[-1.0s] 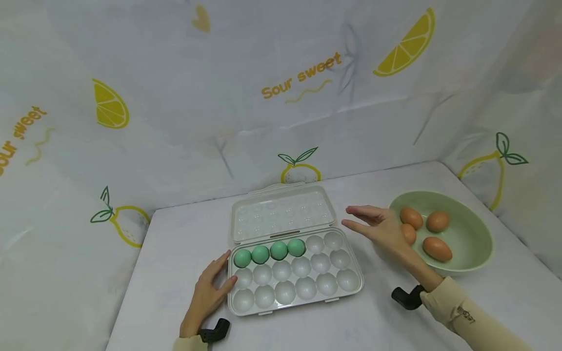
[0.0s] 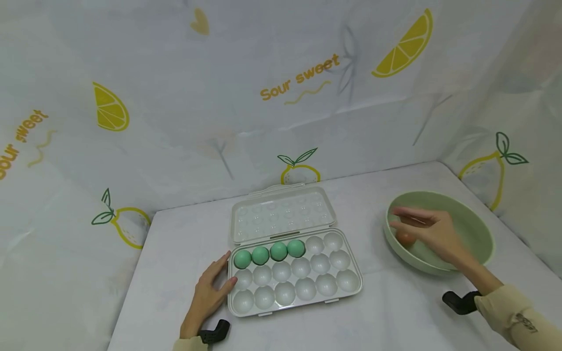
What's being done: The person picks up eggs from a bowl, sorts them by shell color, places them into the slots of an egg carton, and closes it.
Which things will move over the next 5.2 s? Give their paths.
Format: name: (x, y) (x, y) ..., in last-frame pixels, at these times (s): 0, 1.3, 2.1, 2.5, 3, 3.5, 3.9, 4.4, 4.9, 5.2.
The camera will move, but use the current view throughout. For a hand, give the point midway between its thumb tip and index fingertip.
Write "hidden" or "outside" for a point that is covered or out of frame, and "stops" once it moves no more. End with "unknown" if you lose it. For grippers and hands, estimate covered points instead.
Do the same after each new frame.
brown egg: (406, 236) (405, 236) (401, 225) (397, 215) (365, 218) (317, 231) (279, 248) (244, 268) (242, 278) (243, 279)
right hand: (405, 219) (403, 236) (404, 224) (401, 214) (367, 215) (319, 230) (278, 249) (244, 268) (241, 279) (241, 281)

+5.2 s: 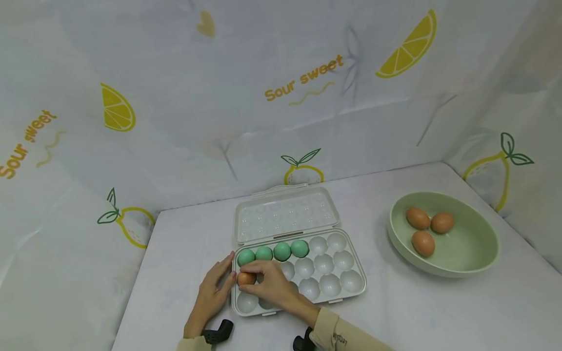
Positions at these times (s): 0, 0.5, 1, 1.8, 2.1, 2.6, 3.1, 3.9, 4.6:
right hand: (245, 280) (248, 274) (269, 258) (347, 229) (361, 226) (398, 222) (430, 228) (422, 246) (415, 235)

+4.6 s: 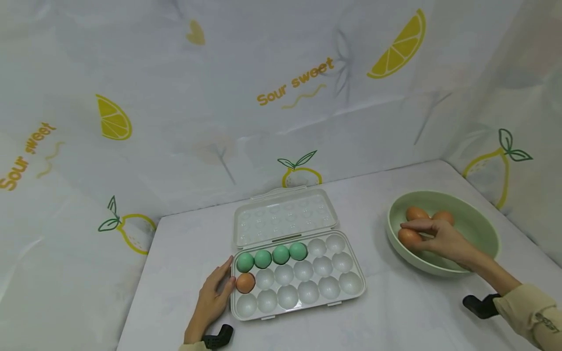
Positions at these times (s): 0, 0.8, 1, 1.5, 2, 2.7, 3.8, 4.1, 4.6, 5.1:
brown egg: (410, 238) (400, 218) (390, 218) (357, 228) (320, 238) (274, 268) (263, 276) stops
right hand: (414, 235) (407, 219) (397, 217) (363, 229) (323, 241) (274, 273) (262, 279) stops

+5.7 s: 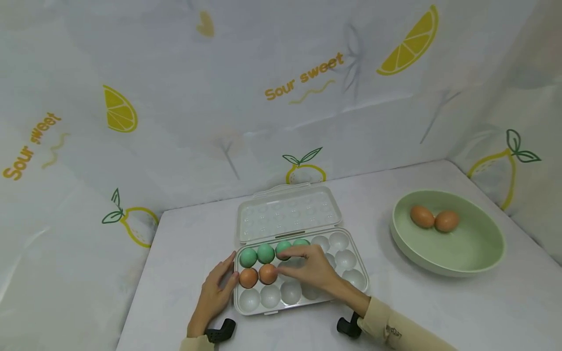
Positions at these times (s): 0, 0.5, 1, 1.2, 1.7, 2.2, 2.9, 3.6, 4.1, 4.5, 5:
brown egg: (422, 216) (422, 216) (422, 216) (422, 216) (422, 216) (422, 216) (420, 217) (413, 224) (413, 222) (414, 219) (412, 214)
right hand: (283, 266) (312, 253) (362, 226) (380, 222) (427, 211) (433, 212) (425, 214) (414, 226) (414, 224) (416, 219) (414, 216)

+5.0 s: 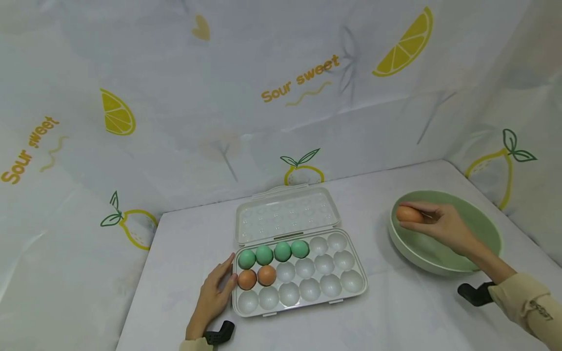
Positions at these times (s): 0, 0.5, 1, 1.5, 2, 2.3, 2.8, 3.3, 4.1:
brown egg: (409, 214) (384, 218) (357, 226) (346, 230) (325, 237) (314, 243) (296, 253) (289, 261) (286, 271)
right hand: (411, 216) (385, 218) (357, 227) (346, 232) (325, 240) (313, 246) (296, 255) (289, 265) (287, 274)

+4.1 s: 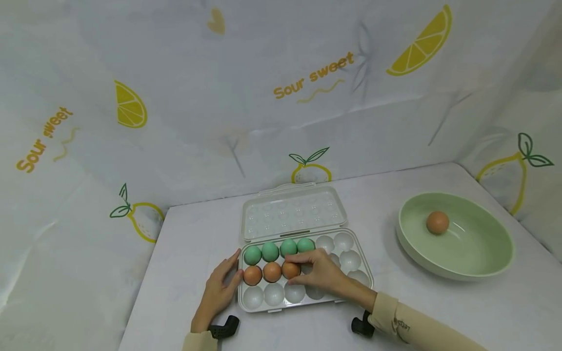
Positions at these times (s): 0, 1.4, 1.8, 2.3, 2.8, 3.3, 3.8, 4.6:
right hand: (293, 272) (309, 252) (327, 240) (353, 226) (374, 220) (398, 220) (420, 220) (447, 219)

